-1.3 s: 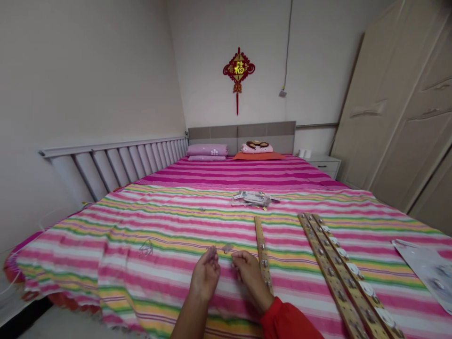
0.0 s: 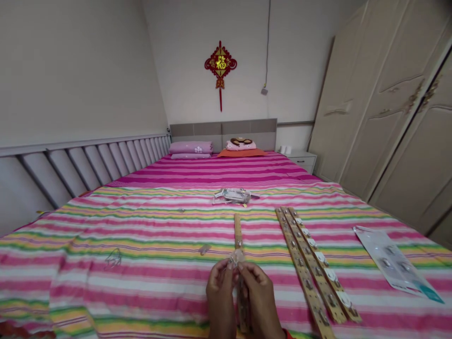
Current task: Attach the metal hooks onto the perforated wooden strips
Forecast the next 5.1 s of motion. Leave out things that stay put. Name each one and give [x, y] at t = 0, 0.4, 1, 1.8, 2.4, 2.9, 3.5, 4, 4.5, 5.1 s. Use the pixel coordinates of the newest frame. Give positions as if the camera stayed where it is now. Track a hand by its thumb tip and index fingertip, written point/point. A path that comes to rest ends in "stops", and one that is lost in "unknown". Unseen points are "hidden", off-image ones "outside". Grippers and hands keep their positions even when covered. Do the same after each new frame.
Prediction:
metal hook with clear adhesive pad: [237, 259] [245, 235] [240, 228] [239, 231] stops
metal hook with clear adhesive pad: [205, 249] [205, 249] [205, 249] [205, 249] [205, 249] [202, 252] [203, 248] [227, 251] [232, 261] [242, 230]
left hand: [232, 264]/[228, 260] [229, 250]/[229, 245] [230, 236]/[236, 230] [231, 236]/[238, 230] [232, 239]/[239, 232] [200, 258]/[194, 249] [200, 249]/[200, 248] [221, 257]/[221, 252] [228, 256]/[232, 255] [227, 229]/[230, 227]
right hand: [240, 264]/[239, 268] [250, 231]/[253, 240] [243, 222]/[247, 229] [241, 224]/[246, 230] [239, 224]/[246, 229] [250, 227]/[254, 236] [246, 255]/[247, 259] [239, 252]/[237, 254] [240, 258]/[236, 261] [244, 226]/[248, 231]

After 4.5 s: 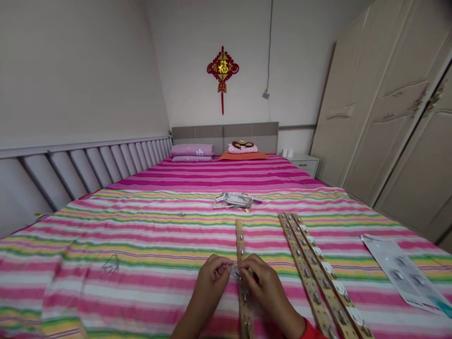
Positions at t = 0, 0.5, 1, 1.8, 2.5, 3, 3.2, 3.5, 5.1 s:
metal hook with clear adhesive pad: [234, 271] [245, 237] [244, 225] [240, 226] stops
left hand: [230, 267]/[234, 265] [229, 236]/[232, 234] [231, 230]/[234, 227] [231, 230]/[236, 224] [233, 231]/[238, 225] [233, 234]/[239, 227] [232, 232]/[236, 224] [229, 230]/[228, 227] unknown
right hand: [243, 268]/[239, 272] [247, 233]/[251, 238] [246, 225]/[248, 228] [242, 223]/[241, 225] unknown

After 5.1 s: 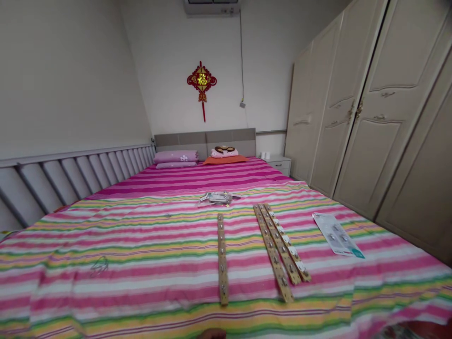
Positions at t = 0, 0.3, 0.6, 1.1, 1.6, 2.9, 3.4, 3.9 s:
metal hook with clear adhesive pad: [222, 227] [222, 227] [222, 227] [222, 227] [222, 227] [217, 224] [207, 214] [195, 217]
metal hook with clear adhesive pad: [221, 218] [221, 218] [221, 218] [221, 218] [221, 218] [217, 216] [206, 205] [195, 208]
metal hook with clear adhesive pad: [224, 290] [224, 290] [224, 290] [224, 290] [224, 290] [222, 275] [179, 245] hidden
perforated wooden strip: [222, 256] [222, 256] [222, 256] [222, 256] [222, 256] [225, 255] [220, 249] [212, 251]

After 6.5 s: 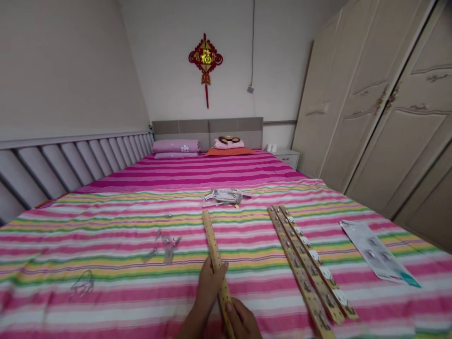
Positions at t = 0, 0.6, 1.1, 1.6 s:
perforated wooden strip: [216, 263] [209, 263] [206, 264] [209, 272]
left hand: [226, 261]/[222, 264] [214, 257]/[213, 257] [209, 252]/[202, 247] [268, 294]/[265, 293]
right hand: [227, 302]/[220, 311] [243, 327]/[244, 306] [333, 334]/[320, 333] [307, 294]/[290, 304]

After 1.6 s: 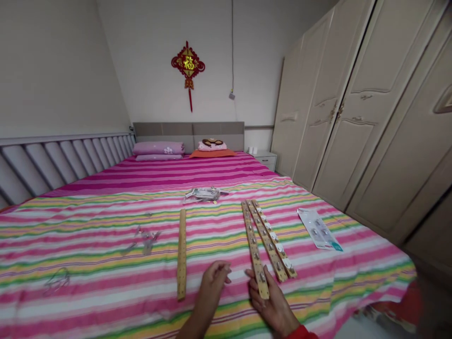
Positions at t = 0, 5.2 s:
left hand: [229, 263]/[229, 266] [184, 251]/[183, 242]

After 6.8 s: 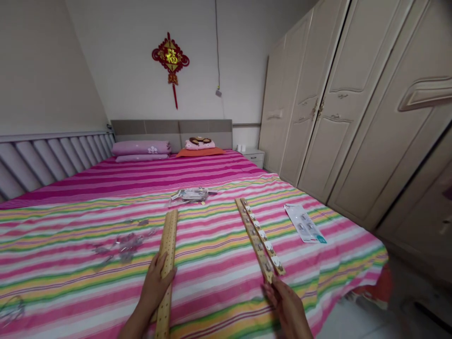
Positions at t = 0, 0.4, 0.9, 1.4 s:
perforated wooden strip: [163, 260] [163, 261] [162, 263] [151, 268]
perforated wooden strip: [168, 267] [168, 270] [167, 273] [159, 279]
perforated wooden strip: [255, 242] [247, 253] [245, 254] [202, 232]
left hand: [172, 266]/[167, 254] [172, 265]/[167, 253] [171, 262]/[167, 255] [199, 274]/[196, 270]
right hand: [271, 279]/[273, 281] [259, 291]/[251, 296] [251, 275]/[237, 287] [200, 274]/[186, 278]

